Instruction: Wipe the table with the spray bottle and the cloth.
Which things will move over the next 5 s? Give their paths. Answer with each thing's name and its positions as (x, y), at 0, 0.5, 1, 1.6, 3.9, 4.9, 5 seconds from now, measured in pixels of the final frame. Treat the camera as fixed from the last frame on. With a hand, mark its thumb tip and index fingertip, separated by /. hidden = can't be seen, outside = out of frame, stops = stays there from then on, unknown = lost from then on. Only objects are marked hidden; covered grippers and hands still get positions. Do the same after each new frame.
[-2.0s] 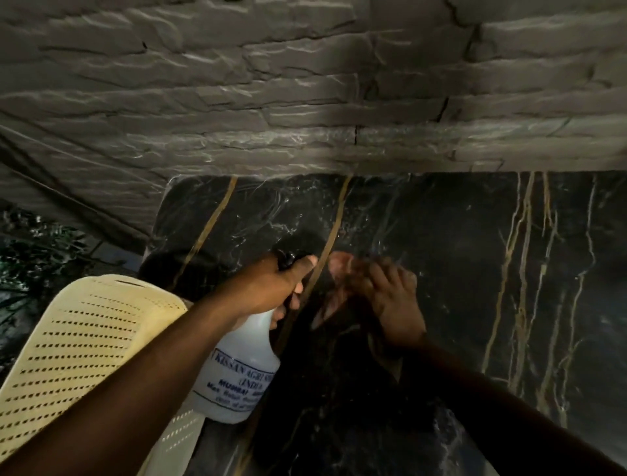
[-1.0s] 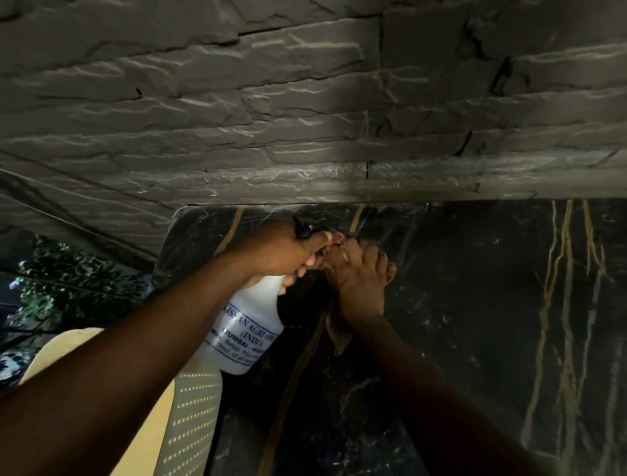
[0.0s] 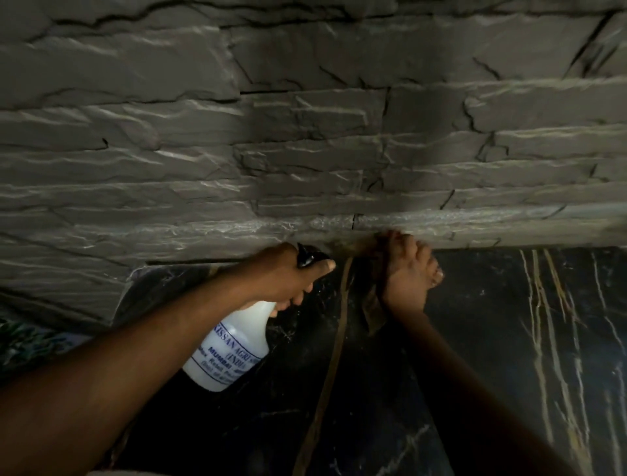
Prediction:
white spray bottle with black trigger: (235, 339) (159, 358) (90, 379) (66, 375) (165, 389) outside outside
red checked cloth: (377, 270) (318, 291) (239, 306) (203, 358) outside outside outside
left hand: (336, 258)/(314, 285) (263, 283)/(248, 305) (203, 301)/(180, 315) (170, 278)/(151, 313) (232, 258)/(243, 272) outside outside
right hand: (388, 259)/(396, 237) (330, 285)/(325, 265) (230, 310)/(236, 284) (187, 348)/(203, 333) outside outside outside

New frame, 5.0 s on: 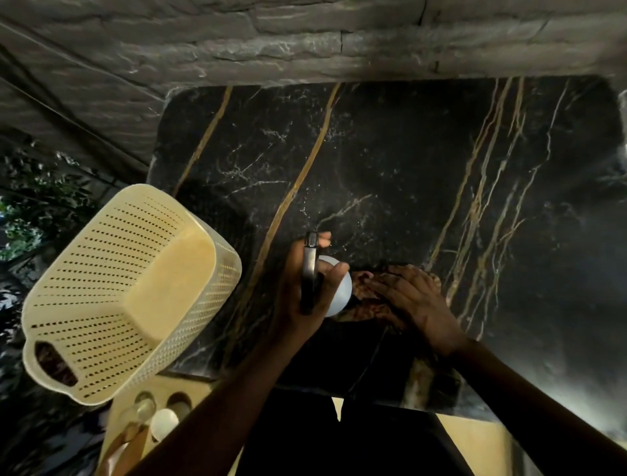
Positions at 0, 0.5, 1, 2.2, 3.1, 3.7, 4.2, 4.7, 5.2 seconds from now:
white spray bottle with black trigger: (330, 285) (312, 286) (312, 286) (312, 286) (312, 286) (322, 285) (253, 325) (93, 364) (77, 328)
red checked cloth: (377, 299) (398, 304) (398, 304) (398, 304) (398, 304) (377, 298) (345, 316) (166, 317) (160, 276)
cream perforated plastic basket: (135, 292) (135, 292) (157, 284) (276, 136) (358, 146) stops
left hand: (350, 261)/(323, 255) (266, 344)/(215, 251) (37, 340)/(7, 314) (132, 122)/(114, 78) (266, 152)/(267, 127) (350, 276)/(322, 223) (257, 265)/(253, 225) (111, 278)/(109, 293) (118, 248)/(111, 267)
right hand: (382, 306)/(372, 278) (253, 305)/(252, 277) (96, 281)/(110, 257) (350, 66)/(336, 73) (416, 182)/(435, 136) (379, 307)/(372, 272) (310, 306)/(311, 271) (164, 329)/(152, 303) (141, 281)/(135, 256)

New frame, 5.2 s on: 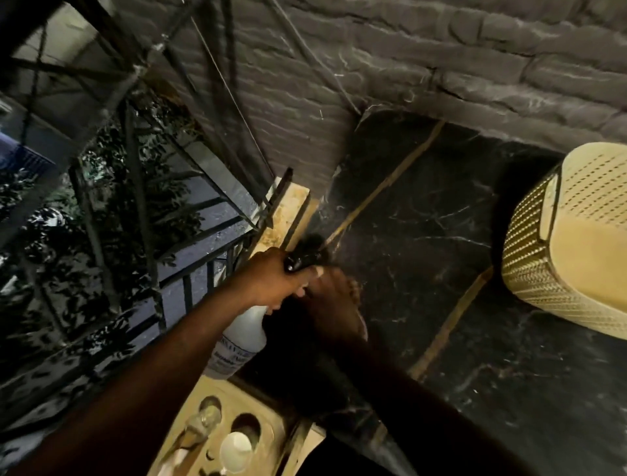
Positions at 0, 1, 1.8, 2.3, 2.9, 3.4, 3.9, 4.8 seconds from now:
white spray bottle with black trigger: (241, 337) (256, 306) (227, 369) (201, 420) (230, 434) (297, 425) (338, 405) (317, 362)
red checked cloth: (328, 304) (357, 252) (318, 348) (288, 415) (415, 403) (435, 414) (458, 414) (380, 385)
left hand: (320, 266)/(304, 284) (338, 229)/(318, 246) (317, 304)/(299, 310) (302, 367)/(286, 366) (331, 383)/(316, 390) (417, 405)/(388, 406) (456, 375)/(453, 362) (349, 308)/(333, 312)
right hand: (303, 300)/(301, 269) (351, 266)/(336, 241) (313, 354)/(295, 327) (282, 423)/(273, 390) (413, 412)/(413, 376) (428, 426)/(428, 389) (467, 427)/(461, 395) (366, 413)/(360, 360)

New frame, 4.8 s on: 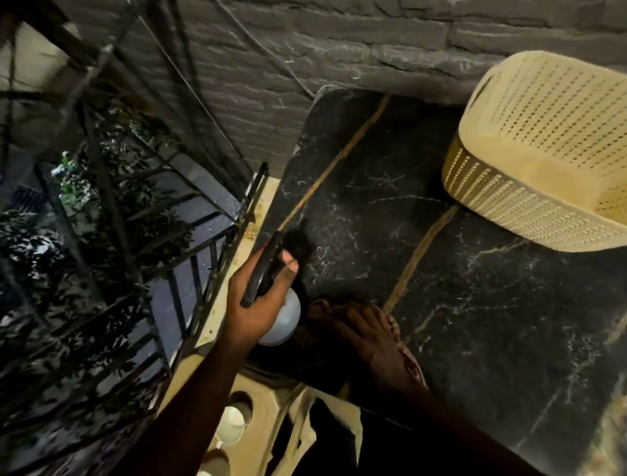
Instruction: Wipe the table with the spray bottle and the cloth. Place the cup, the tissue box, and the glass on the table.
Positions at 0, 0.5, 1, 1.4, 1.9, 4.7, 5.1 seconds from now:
red checked cloth: (338, 329) (336, 331) (359, 337) stops
cream perforated plastic basket: (549, 155) (549, 155) (549, 155) (549, 155) (589, 152) hidden hidden
left hand: (294, 256)/(287, 267) (285, 292)/(268, 270) (230, 369)/(174, 265) (416, 231)/(394, 147) (529, 117)/(518, 55) unknown
right hand: (327, 355)/(321, 312) (330, 356)/(323, 317) (295, 340)/(297, 291) (462, 244)/(471, 196) outside unknown

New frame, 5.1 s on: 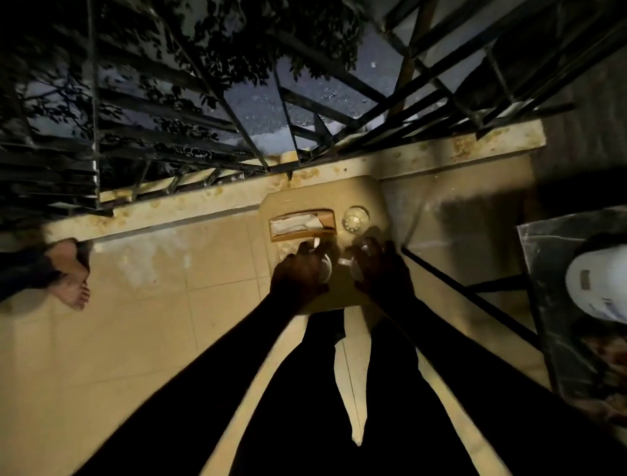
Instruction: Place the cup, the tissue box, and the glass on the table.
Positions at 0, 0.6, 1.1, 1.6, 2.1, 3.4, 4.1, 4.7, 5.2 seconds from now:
white mug: (318, 267) outside outside outside outside hidden hidden hidden outside
white mug: (361, 265) outside outside outside outside hidden hidden hidden outside
small clear glass: (356, 220) (356, 220) (356, 220) (356, 220) (356, 220) (356, 220) (357, 209) (534, 112) hidden
wooden tissue holder: (302, 225) (302, 225) (302, 225) (302, 225) (302, 225) (302, 225) (310, 227) (391, 144) outside
white folded tissues: (297, 224) (297, 224) (297, 224) (297, 224) (297, 224) (297, 224) (313, 229) (380, 137) outside

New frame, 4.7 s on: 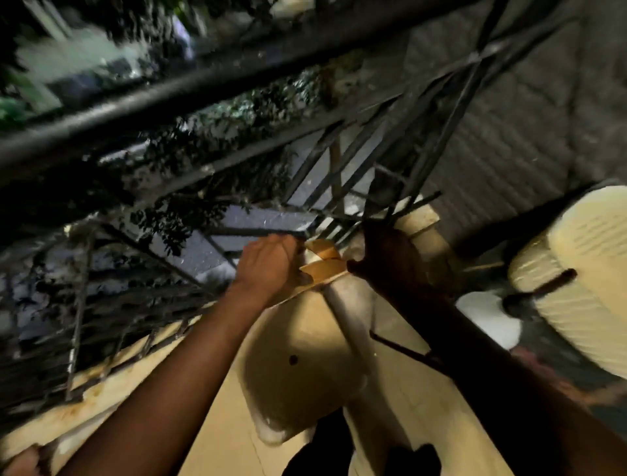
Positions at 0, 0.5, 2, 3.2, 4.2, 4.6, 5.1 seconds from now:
small clear glass: (359, 250) outside outside stops
wooden tissue holder: (312, 267) outside outside outside outside stops
white folded tissues: (308, 259) outside outside outside hidden hidden outside
left hand: (302, 262)/(297, 243) outside outside outside outside unknown
right hand: (344, 259)/(356, 218) outside outside outside unknown

